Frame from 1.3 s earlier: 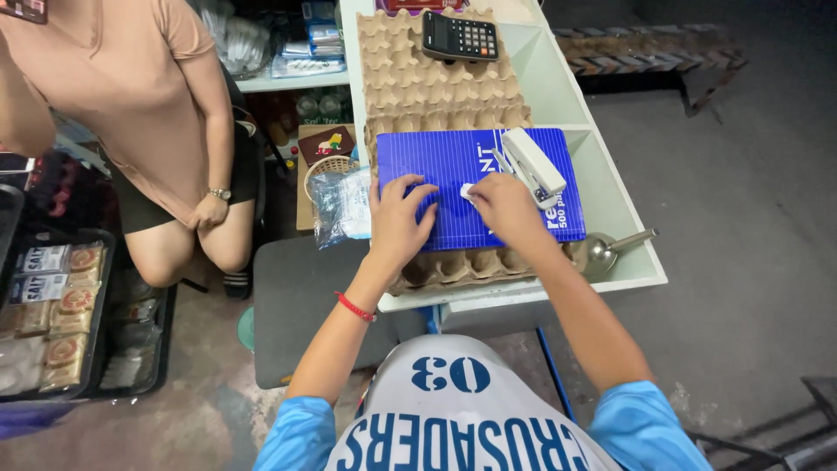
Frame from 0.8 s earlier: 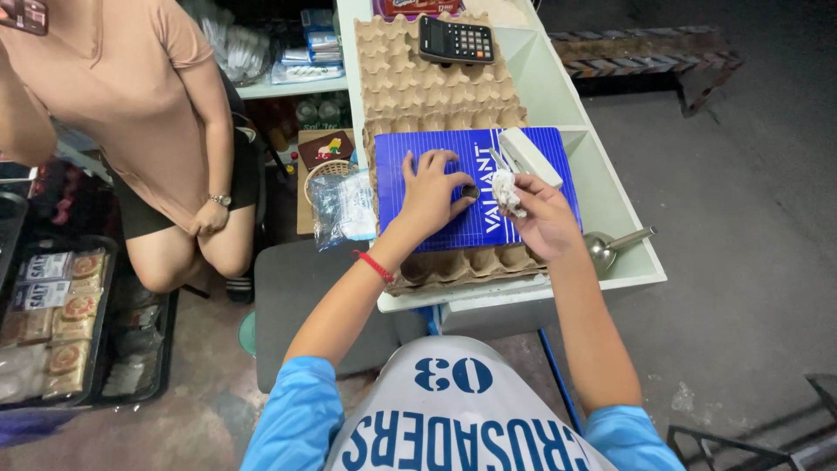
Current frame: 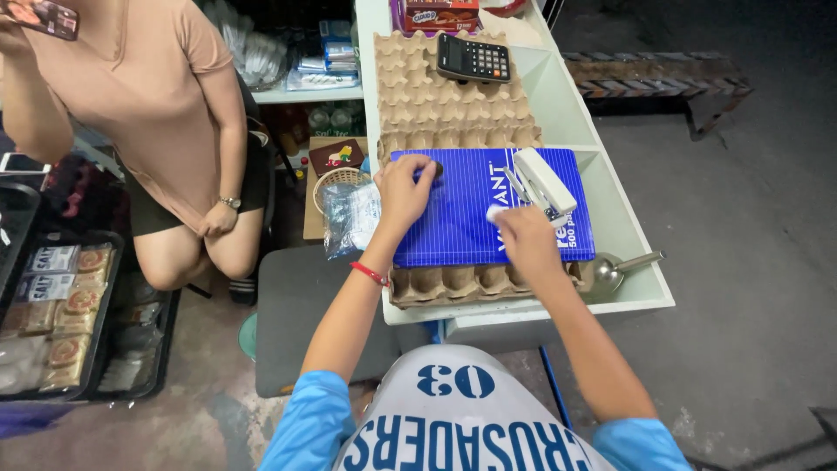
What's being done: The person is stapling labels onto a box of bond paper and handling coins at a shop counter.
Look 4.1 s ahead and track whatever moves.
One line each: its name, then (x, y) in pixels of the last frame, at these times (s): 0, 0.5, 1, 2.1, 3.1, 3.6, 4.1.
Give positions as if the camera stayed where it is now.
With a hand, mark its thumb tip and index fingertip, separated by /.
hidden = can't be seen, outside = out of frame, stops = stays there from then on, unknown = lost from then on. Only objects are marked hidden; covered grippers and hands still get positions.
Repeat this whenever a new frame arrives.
crumpled white tissue: (496, 213) (441, 177) (448, 218) (474, 205) (462, 195) (458, 193) (462, 188)
small dark coin: (437, 169) (418, 160) (427, 165) (468, 216) hidden hidden hidden
left hand: (436, 163)/(433, 165) (410, 152)/(415, 158) (425, 160)/(421, 163) (470, 254)/(465, 237) (473, 272)/(465, 238) stops
right hand: (493, 220)/(489, 219) (457, 187)/(445, 187) (464, 225)/(456, 215) (484, 216)/(481, 205) (468, 202)/(464, 190) (463, 202)/(460, 193) (463, 194)/(461, 193)

